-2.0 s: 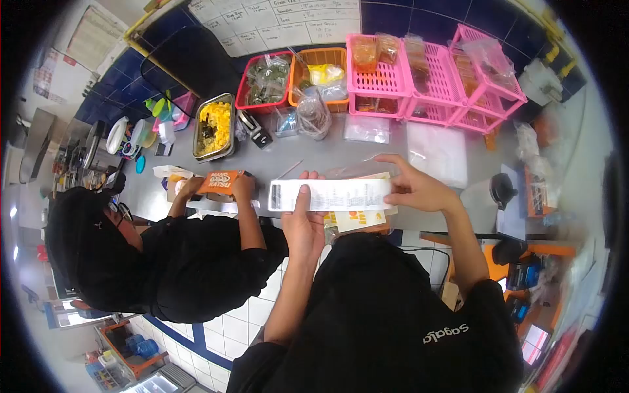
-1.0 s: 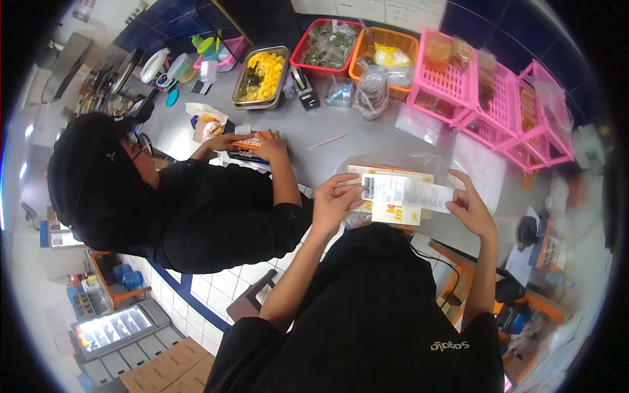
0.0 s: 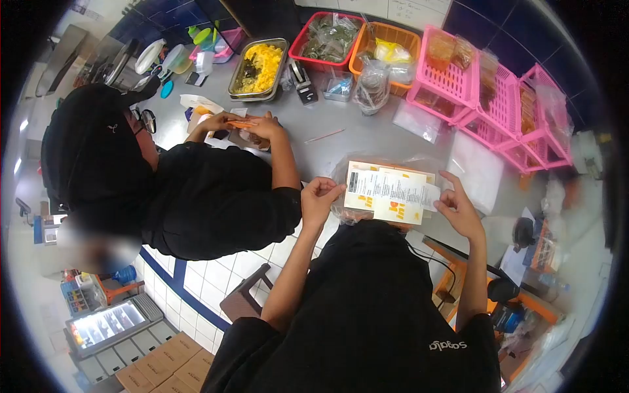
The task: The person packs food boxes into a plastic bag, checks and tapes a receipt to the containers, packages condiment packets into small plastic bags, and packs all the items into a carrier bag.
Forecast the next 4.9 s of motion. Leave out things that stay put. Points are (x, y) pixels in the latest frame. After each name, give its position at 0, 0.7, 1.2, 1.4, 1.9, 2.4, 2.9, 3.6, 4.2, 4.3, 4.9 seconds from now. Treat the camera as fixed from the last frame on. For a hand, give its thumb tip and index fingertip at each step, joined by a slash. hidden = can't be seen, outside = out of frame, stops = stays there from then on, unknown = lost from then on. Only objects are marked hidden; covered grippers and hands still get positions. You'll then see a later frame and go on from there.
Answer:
left hand: (342, 187)/(337, 183) (417, 228)/(420, 199) (417, 224)/(429, 205) (418, 222)/(430, 203) (402, 231)/(410, 203) (393, 231)/(407, 204) (392, 233)/(405, 203) (394, 232)/(405, 202) (394, 230)/(404, 205) (393, 232)/(402, 207) (396, 231)/(400, 208)
right hand: (437, 205)/(441, 174) (433, 204)/(434, 175) (432, 206)/(446, 190) (429, 203)/(442, 196) (437, 220)/(438, 211) (429, 220)/(433, 207) (427, 220)/(430, 206) (430, 217)/(431, 204) (431, 215)/(428, 204) (431, 214)/(429, 203) (429, 215)/(422, 200)

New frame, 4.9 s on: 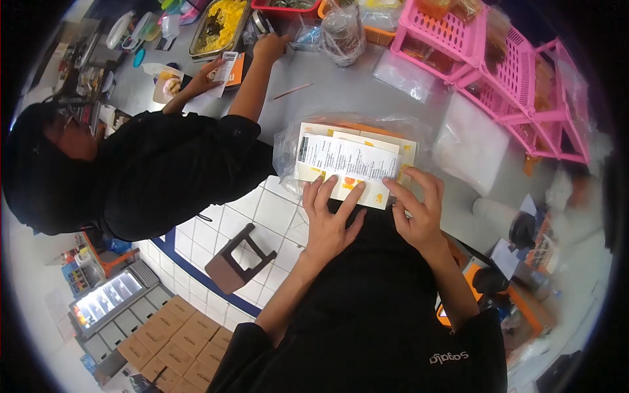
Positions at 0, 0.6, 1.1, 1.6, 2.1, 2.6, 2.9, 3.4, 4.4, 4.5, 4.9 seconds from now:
loose clear plastic glove: (380, 17) (380, 17) (380, 17) (380, 17) (380, 17) (380, 17) (380, 17) (380, 17) outside outside outside
left hand: (359, 212)/(361, 187) (360, 211)/(363, 188) (359, 211)/(362, 188) (361, 210)/(362, 187) (361, 210)/(362, 187) (361, 210)/(363, 188) (354, 216)/(358, 190) (321, 196)/(315, 180) (267, 101)/(263, 84) (264, 103)/(259, 87) (250, 99)/(245, 84)
right hand: (401, 199)/(390, 181) (399, 194)/(376, 180) (389, 193)/(364, 175) (391, 192)/(364, 176) (390, 191)/(363, 175) (390, 192)/(364, 174) (391, 193)/(372, 178) (433, 45)/(432, 40) outside outside (370, 9)/(377, 6)

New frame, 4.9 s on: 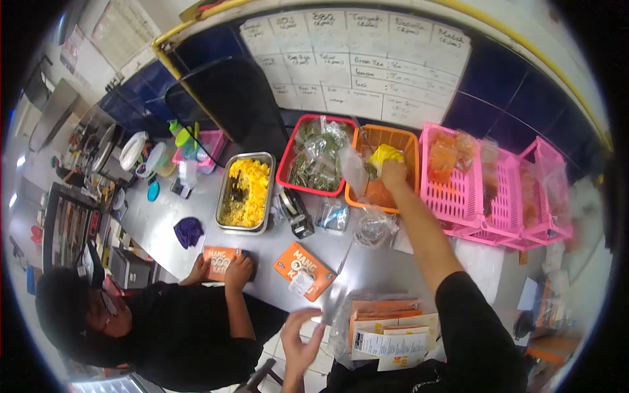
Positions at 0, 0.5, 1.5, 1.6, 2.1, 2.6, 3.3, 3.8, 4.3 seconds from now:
yellow packet of plastic gloves: (387, 157) (382, 144) (412, 168) (417, 176) (446, 245) (470, 359) outside outside outside
left hand: (323, 325)/(319, 315) (384, 150)/(367, 131) (400, 159)/(386, 161) (400, 155)/(391, 162) (435, 235)/(432, 230) (461, 351)/(468, 310) outside/(483, 386) outside outside
right hand: (381, 173)/(386, 167) (393, 152)/(388, 143) (434, 153)/(440, 167) (438, 154)/(443, 166) (484, 169)/(464, 178) (498, 333)/(499, 314) outside unknown

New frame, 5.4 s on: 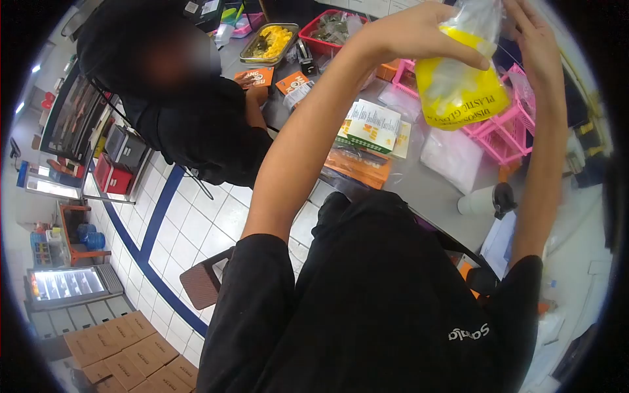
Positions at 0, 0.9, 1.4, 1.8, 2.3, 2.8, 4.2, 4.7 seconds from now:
yellow packet of plastic gloves: (460, 79) (445, 154) (393, 159) (392, 183) (366, 205) (384, 187) hidden (390, 156)
bunch of clear plastic gloves: (482, 15) (471, 68) (465, 94) (450, 128) (449, 138) (447, 155) (445, 166) (485, 133)
left hand: (486, 63)/(491, 48) (467, 139)/(473, 118) (429, 148)/(430, 127) (433, 160)/(431, 148) (410, 181)/(412, 164) (417, 179)/(422, 158) (438, 180)/(439, 168) (416, 128)/(429, 113)
right hand: outside (480, 40)/(475, 45) (493, 77)/(484, 81) (458, 118)/(457, 122) (460, 128)/(476, 139) (452, 153)/(451, 142) (456, 155)/(454, 162) (517, 143)/(502, 134)

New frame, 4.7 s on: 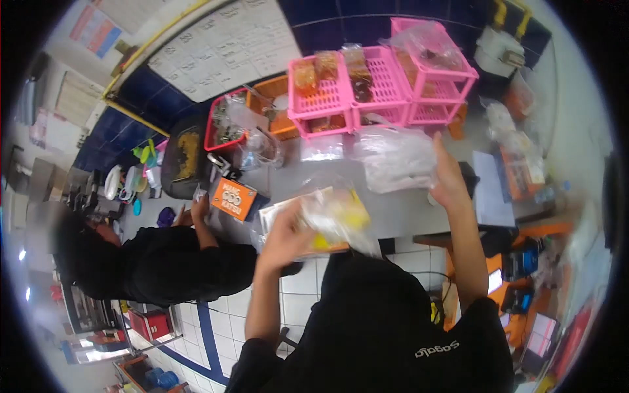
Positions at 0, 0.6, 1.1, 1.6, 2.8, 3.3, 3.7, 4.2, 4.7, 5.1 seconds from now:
yellow packet of plastic gloves: (334, 222) (266, 110) (271, 110) stops
bunch of clear plastic gloves: (395, 155) (329, 129) (251, 89) (238, 81) (224, 78) (262, 92) (297, 164) hidden hidden hidden
left hand: (316, 230)/(321, 202) (278, 83)/(261, 69) (236, 88)/(238, 83) (230, 87)/(229, 79) (210, 94)/(208, 90) (218, 119)/(214, 96) (287, 194)/(286, 183) (284, 161)/(284, 160) (228, 218)/(224, 211) (275, 263)/(268, 259)
right hand: (435, 136)/(415, 137) (351, 123)/(357, 119) (274, 71)/(273, 80) (255, 63)/(261, 56) (250, 53)/(251, 53) (263, 83)/(257, 78) (302, 159)/(297, 158) (310, 189)/(310, 186) (299, 172)/(291, 171) (305, 159)/(302, 147)

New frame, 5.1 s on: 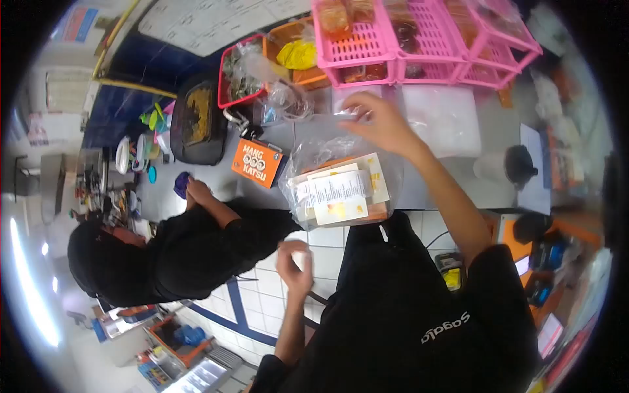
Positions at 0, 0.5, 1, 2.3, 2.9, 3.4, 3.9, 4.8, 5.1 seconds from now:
bunch of clear-wrapped dark packets: hidden hidden hidden hidden (305, 127) (301, 138) (302, 147) (304, 165) (342, 219)
left hand: (311, 250)/(303, 245) (363, 248)/(367, 222) (341, 204)/(342, 201) (318, 143)/(311, 136) (302, 130)/(295, 125) (302, 131)/(301, 123) (300, 142)/(299, 134) (306, 169)/(303, 159) (342, 220)/(346, 204)
right hand: (348, 125)/(342, 108) (418, 231)/(421, 226) (358, 276)/(361, 274) (363, 272)/(364, 270) (363, 274)/(363, 272) (359, 272)/(360, 271) (362, 272)/(362, 271) (361, 273)/(361, 272) (359, 263)/(363, 258)

